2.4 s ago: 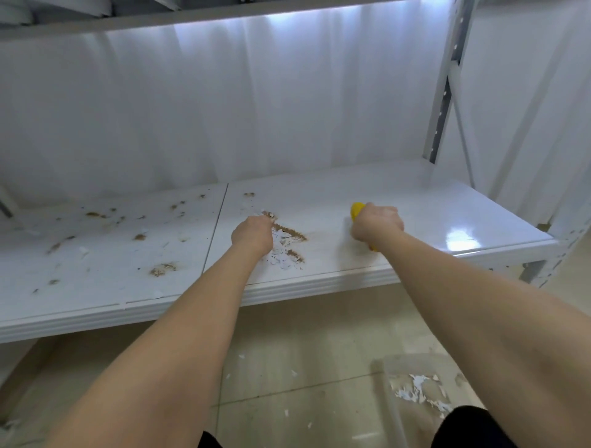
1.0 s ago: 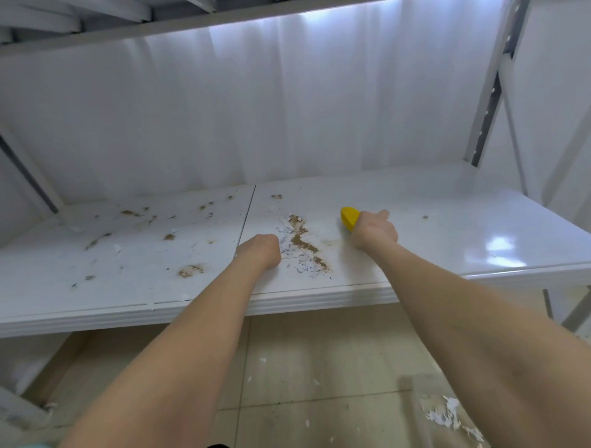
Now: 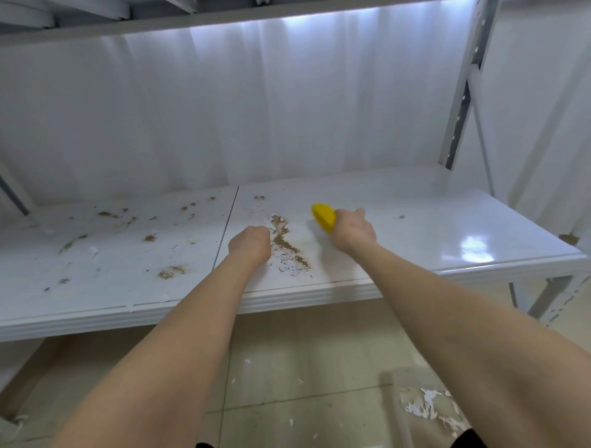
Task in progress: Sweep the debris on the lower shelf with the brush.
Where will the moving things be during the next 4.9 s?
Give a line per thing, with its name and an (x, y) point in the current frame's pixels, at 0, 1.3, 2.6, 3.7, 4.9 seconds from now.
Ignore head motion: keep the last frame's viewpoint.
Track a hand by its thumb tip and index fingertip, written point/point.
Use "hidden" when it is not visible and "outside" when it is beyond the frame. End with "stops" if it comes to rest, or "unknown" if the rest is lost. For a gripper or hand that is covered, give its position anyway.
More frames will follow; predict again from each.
yellow scrub brush: (329, 219) (291, 207) (252, 193) (281, 211) (311, 202)
left hand: (251, 243)/(261, 249) (219, 230)/(229, 227) (239, 222)/(241, 222) (227, 232)/(226, 234) (244, 253)/(242, 242)
right hand: (339, 228)/(340, 220) (279, 217)/(299, 211) (257, 194)/(259, 191) (294, 215)/(289, 213) (318, 211)/(321, 206)

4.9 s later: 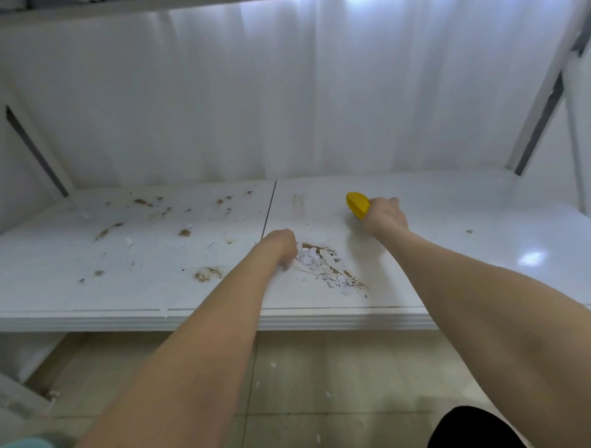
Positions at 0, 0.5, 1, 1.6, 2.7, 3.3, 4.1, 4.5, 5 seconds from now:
yellow scrub brush: (362, 208) (313, 223) (338, 225) (376, 230) (292, 252) (343, 239) (347, 250) (425, 263) (325, 272)
pile of paper scraps and brown crumbs: (328, 266) (325, 267) (325, 275) (325, 275) (321, 281) (326, 278) (333, 279) (331, 278) (299, 282)
left hand: (284, 260)/(281, 247) (280, 246)/(279, 242) (275, 239)/(278, 232) (317, 220)/(314, 228) (257, 262)/(254, 254) (263, 262)/(268, 259) (306, 251)/(309, 247) (301, 245)/(313, 251) (286, 238)/(279, 251)
right hand: (370, 219)/(372, 212) (325, 235)/(322, 223) (346, 233)/(347, 233) (383, 239)/(385, 237) (310, 255)/(288, 233) (356, 251)/(357, 240) (360, 262)/(359, 245) (438, 276)/(436, 272) (321, 275)/(329, 272)

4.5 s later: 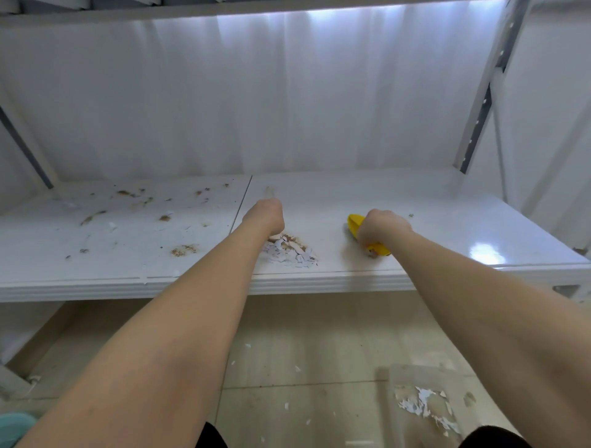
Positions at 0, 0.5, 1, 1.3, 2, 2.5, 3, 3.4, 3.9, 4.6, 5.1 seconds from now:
yellow scrub brush: (366, 235) (284, 244) (276, 226) (294, 213) (305, 231) (305, 231) (305, 231) (305, 231) (305, 231) (305, 231) (295, 227)
clear plastic container: (431, 409) (431, 409) (431, 409) (431, 409) (431, 409) (431, 409) (431, 409) (455, 428) (399, 379) (279, 376) (231, 370)
pile of paper scraps and brown crumbs: (290, 249) (263, 252) stops
left hand: (264, 221)/(275, 226) (252, 216)/(247, 227) (228, 222)/(238, 224) (229, 218)/(238, 216) (307, 179)/(306, 180) (466, 273)/(466, 292) (407, 376)/(402, 379) (404, 422)/(398, 421) (329, 360)/(327, 361) (223, 344)/(231, 345) (207, 319)/(210, 324)
right hand: (374, 245)/(373, 241) (282, 247)/(287, 243) (281, 233)/(287, 223) (299, 219)/(305, 214) (314, 198)/(317, 206) (494, 283)/(490, 283) (437, 370)/(436, 376) (424, 393)/(425, 401) (378, 349)/(372, 349) (267, 325)/(269, 332) (285, 222)/(296, 203)

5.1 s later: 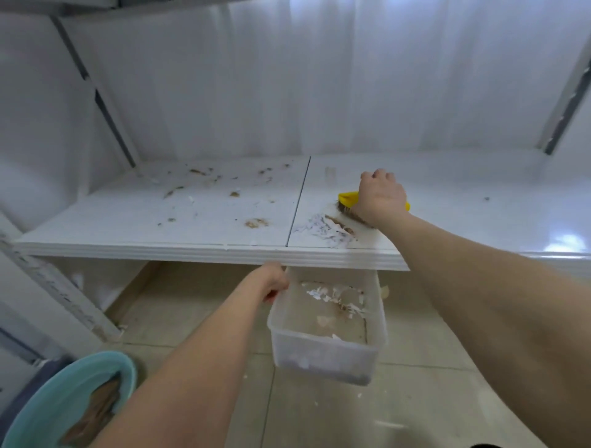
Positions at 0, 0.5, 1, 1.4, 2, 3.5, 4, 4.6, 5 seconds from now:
yellow scrub brush: (365, 205) (340, 193) (316, 219) (359, 209) (327, 234) (326, 245) (334, 221) (332, 243) (362, 235)
clear plastic container: (328, 323) (332, 318) (334, 318) (335, 318) (339, 317) (336, 327) (334, 327) (334, 333) (341, 335)
pile of paper scraps and brown crumbs: (330, 228) (330, 228) (337, 243) (339, 243) (328, 266) (334, 309) (335, 309) (334, 314) (341, 318)
left hand: (279, 286)/(282, 290) (282, 280)/(286, 282) (283, 282)/(286, 284) (278, 284)/(283, 289) (280, 287)/(283, 295) (282, 288)/(283, 297) (278, 290)/(282, 297) (279, 293)/(280, 298) (288, 297)/(289, 300)
right hand: (357, 199)/(367, 181) (344, 200)/(342, 181) (324, 223)/(306, 205) (364, 211)/(359, 203) (335, 239)/(319, 219) (335, 253)/(330, 229) (336, 229)/(340, 213) (338, 255)/(339, 236) (356, 243)/(369, 231)

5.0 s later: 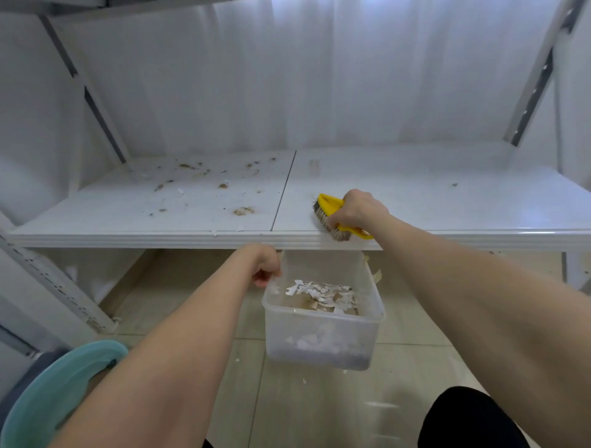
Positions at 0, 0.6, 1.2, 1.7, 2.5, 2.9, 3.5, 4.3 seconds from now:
yellow scrub brush: (339, 218) (335, 199) (358, 122) (402, 119) (321, 171) (288, 178) (241, 174) (243, 168)
clear plastic container: (323, 311) (331, 319) (342, 231) (390, 198) (411, 182) stops
pile of paper scraps and brown crumbs: (323, 297) (348, 319) (360, 219) (383, 188) (392, 189) stops
left hand: (273, 277)/(274, 279) (284, 271)/(293, 269) (302, 182)/(307, 181) (354, 172)/(351, 168) (239, 182)/(244, 181) (222, 188)/(225, 190) stops
right hand: (333, 225)/(345, 214) (326, 207)/(339, 200) (344, 129)/(360, 123) (387, 128)/(407, 112) (315, 171)/(332, 170) (295, 179)/(304, 174) (253, 180)/(260, 176) (256, 175)/(257, 175)

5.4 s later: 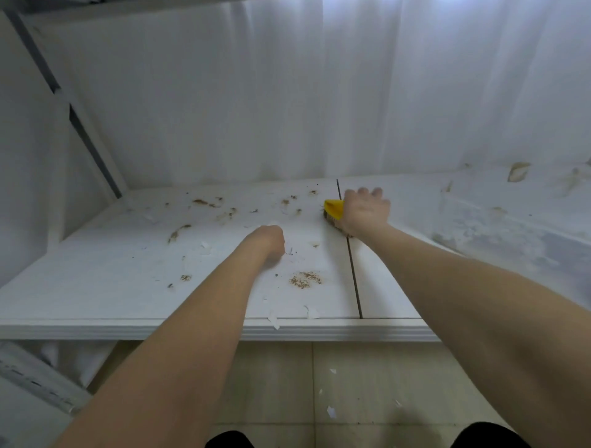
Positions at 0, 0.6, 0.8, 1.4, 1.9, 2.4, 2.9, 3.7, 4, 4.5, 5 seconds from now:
clear plastic container: (517, 231) (517, 231) (517, 231) (517, 231) (546, 230) (497, 219) (424, 197) (434, 193) (445, 200) stops
left hand: (269, 249)/(271, 249) (271, 246)/(273, 244) (270, 246)/(274, 251) (356, 185)/(363, 182) (439, 207)/(437, 207) (419, 199)/(425, 191) (404, 196)/(399, 198) (484, 202)/(485, 212) (524, 238)/(537, 230) (543, 233)/(534, 229) (543, 234)/(534, 227)
right hand: (347, 212)/(352, 203) (324, 234)/(322, 235) (326, 227)/(324, 229) (453, 161)/(441, 163) (471, 198)/(463, 201) (438, 191)/(427, 196) (427, 199)/(415, 195) (500, 205)/(506, 198) (570, 229)/(571, 220) (589, 234)/(589, 232) (586, 233)/(590, 238)

